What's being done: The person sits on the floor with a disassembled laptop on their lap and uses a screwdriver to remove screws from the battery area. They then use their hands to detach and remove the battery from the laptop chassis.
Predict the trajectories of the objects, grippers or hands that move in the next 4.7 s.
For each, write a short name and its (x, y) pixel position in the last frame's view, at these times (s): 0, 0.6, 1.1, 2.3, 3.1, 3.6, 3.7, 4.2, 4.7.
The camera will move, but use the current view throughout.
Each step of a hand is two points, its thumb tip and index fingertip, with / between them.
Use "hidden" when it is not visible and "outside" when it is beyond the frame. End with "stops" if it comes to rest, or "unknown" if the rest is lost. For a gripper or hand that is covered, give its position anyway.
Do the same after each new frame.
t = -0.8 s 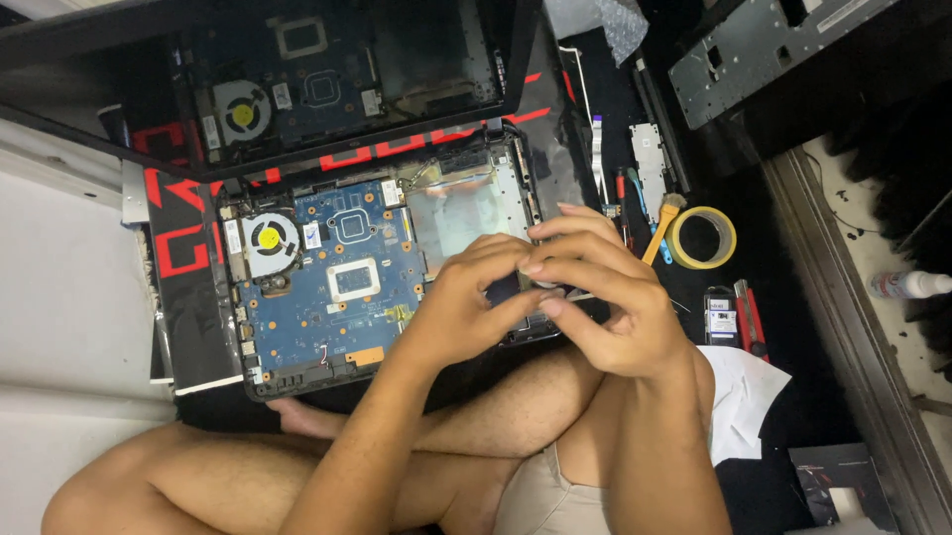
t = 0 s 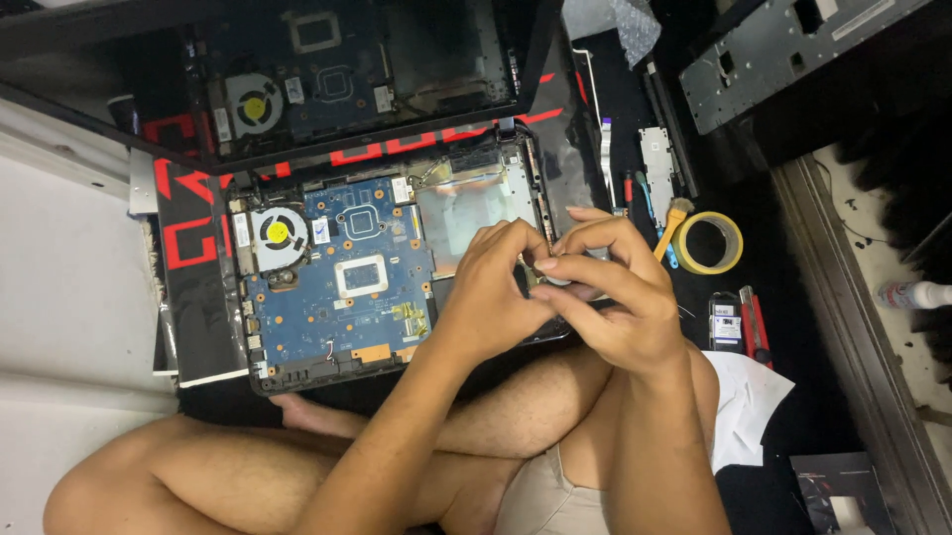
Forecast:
black and silver screwdriver: (556, 275) (559, 264) (615, 250) (619, 229) (544, 320) (612, 268) (592, 276) (546, 280) (545, 278)
left hand: (575, 296)/(546, 263) (548, 303)/(543, 263) (479, 313)/(490, 305) (156, 275)/(175, 278) (194, 263)/(197, 275) (135, 274)/(139, 262) (174, 290)/(179, 279) (450, 365)/(409, 281) (453, 364)/(409, 280)
right hand: (539, 289)/(543, 263) (548, 277)/(547, 245) (623, 259)/(660, 202) (646, 203)/(656, 175) (368, 301)/(349, 314) (577, 267)/(583, 259) (559, 278)/(563, 273) (530, 285)/(556, 284) (537, 286)/(560, 286)

